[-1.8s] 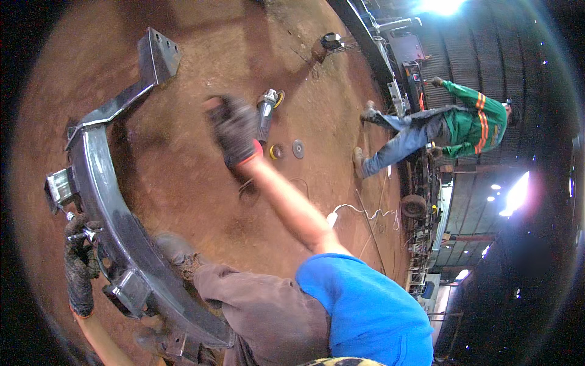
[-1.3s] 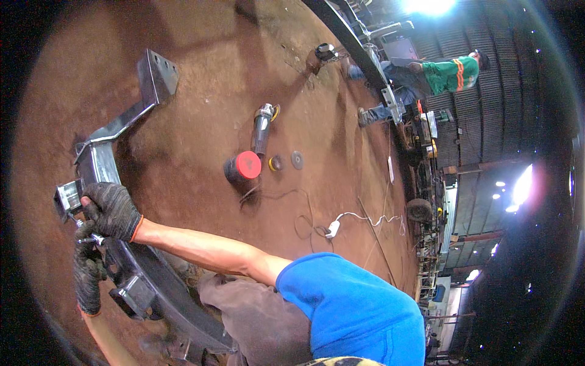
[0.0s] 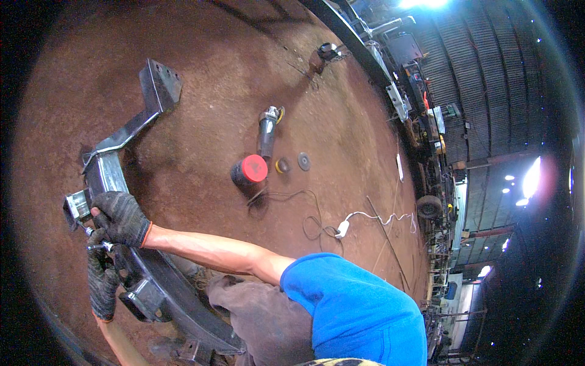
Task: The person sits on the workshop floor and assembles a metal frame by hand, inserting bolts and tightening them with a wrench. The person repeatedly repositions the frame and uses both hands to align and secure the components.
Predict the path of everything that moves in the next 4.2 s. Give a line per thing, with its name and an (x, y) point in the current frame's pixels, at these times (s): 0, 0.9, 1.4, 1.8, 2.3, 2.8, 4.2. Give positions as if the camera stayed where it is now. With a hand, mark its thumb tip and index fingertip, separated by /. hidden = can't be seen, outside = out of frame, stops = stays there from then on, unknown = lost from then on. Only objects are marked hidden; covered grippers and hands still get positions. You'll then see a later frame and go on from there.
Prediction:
left hand: (119, 264)/(105, 230) (116, 265)/(105, 233) (117, 264)/(104, 232) (113, 273)/(97, 241) (99, 271)/(92, 251) (102, 278)/(91, 250) (108, 279)/(92, 246)
right hand: (96, 210)/(101, 211) (94, 210)/(99, 212) (93, 211)/(98, 211) (83, 214)/(85, 216) (83, 229)/(84, 223) (85, 239)/(88, 227) (89, 236)/(93, 225)

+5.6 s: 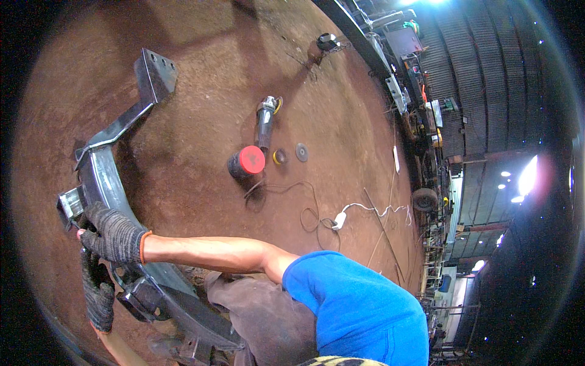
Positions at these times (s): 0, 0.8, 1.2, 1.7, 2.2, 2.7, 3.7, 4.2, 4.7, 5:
small metal T-handle tap wrench: (85, 233) (84, 234) (85, 234) (85, 234) (84, 234) (84, 235) (95, 226) (90, 234) (101, 222) (84, 242)
left hand: (105, 278)/(90, 248) (104, 276)/(89, 248) (106, 279)/(88, 248) (106, 281)/(88, 247) (104, 282)/(88, 247) (103, 274)/(88, 246) (82, 290)/(69, 264) (93, 291)/(75, 268) (94, 279)/(79, 255) (86, 286)/(76, 264)
right hand: (85, 235)/(88, 223) (83, 235)/(88, 224) (84, 235)/(88, 223) (83, 235)/(87, 223) (85, 237)/(88, 224) (88, 236)/(91, 223) (97, 241)/(86, 207) (97, 237)/(84, 220) (96, 243)/(92, 226) (99, 247)/(96, 238)

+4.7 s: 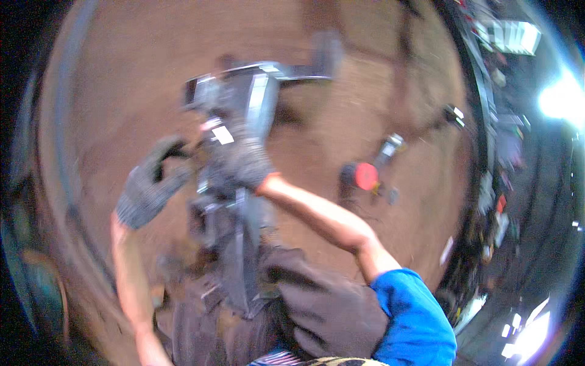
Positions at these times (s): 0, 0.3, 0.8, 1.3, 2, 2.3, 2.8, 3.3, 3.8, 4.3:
small metal T-handle tap wrench: (220, 134) (178, 138) (187, 138) (184, 147) (201, 135) (205, 128) (201, 138) (205, 135) (189, 134) (194, 135)
left hand: (179, 173)/(176, 143) (158, 173)/(160, 148) (154, 167)/(158, 144) (146, 172)/(150, 148) (170, 185)/(165, 153) (183, 182)/(177, 153) (189, 181)/(186, 158) (185, 146)/(197, 140) (173, 150)/(180, 130) (170, 139)/(195, 134)
right hand: (202, 147)/(205, 130) (191, 153)/(192, 143) (186, 135)/(187, 134) (190, 157)/(198, 156) (199, 150)/(203, 148) (199, 147)/(201, 137) (205, 151)/(212, 129) (202, 161)/(209, 155) (180, 149)/(204, 149) (185, 150)/(199, 148)

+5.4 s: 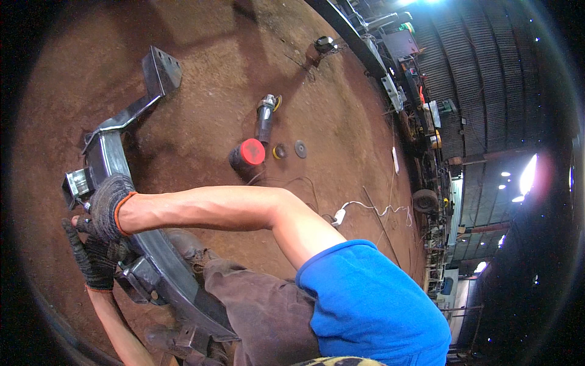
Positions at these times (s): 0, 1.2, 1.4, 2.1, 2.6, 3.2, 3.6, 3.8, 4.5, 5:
left hand: (74, 230)/(90, 212) (71, 219)/(99, 205) (70, 220)/(101, 204) (73, 222)/(99, 208) (86, 227)/(92, 209) (83, 236)/(89, 223) (84, 222)/(106, 213) (112, 232)/(119, 217) (123, 228)/(115, 202) (99, 198)/(119, 196)
right hand: (81, 224)/(105, 215) (82, 223)/(104, 212) (82, 224)/(108, 213) (82, 223)/(108, 213) (81, 224)/(105, 214) (84, 233)/(111, 217) (105, 232)/(107, 221) (105, 229)/(98, 221) (110, 210)/(124, 210) (114, 211)/(117, 200)

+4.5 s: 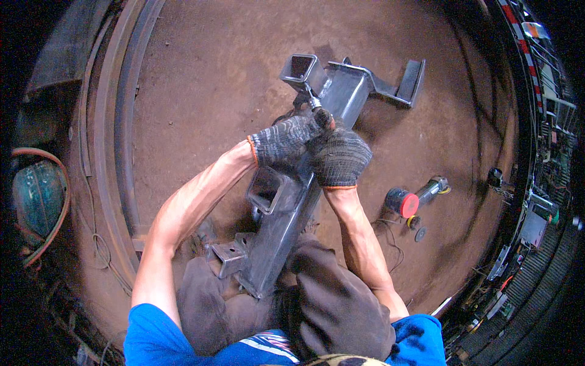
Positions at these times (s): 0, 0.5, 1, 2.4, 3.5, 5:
small metal T-handle tap wrench: (316, 106) (314, 106) (318, 105) hidden (333, 130) (282, 112)
left hand: (320, 151)/(333, 129) (344, 117)/(343, 132) (315, 157)/(311, 126) (341, 148)/(344, 131) (321, 147)/(332, 119) (272, 115)/(278, 106)
right hand: (321, 126)/(326, 139) (318, 129)/(328, 127) (334, 127)/(319, 121) (319, 143)/(323, 129) (310, 131)/(319, 116) (282, 130)/(291, 125)

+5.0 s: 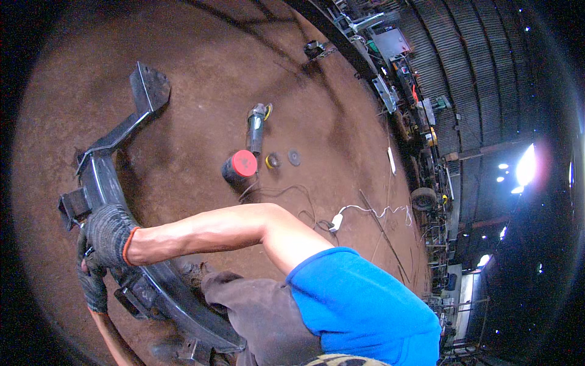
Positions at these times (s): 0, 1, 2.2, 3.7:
left hand: (91, 254)/(91, 239) (88, 251)/(89, 237) (86, 249)/(95, 255) (86, 252)/(85, 234)
right hand: (92, 269)/(95, 255) (82, 267)/(94, 257) (89, 257)/(98, 244) (85, 262)/(90, 246)

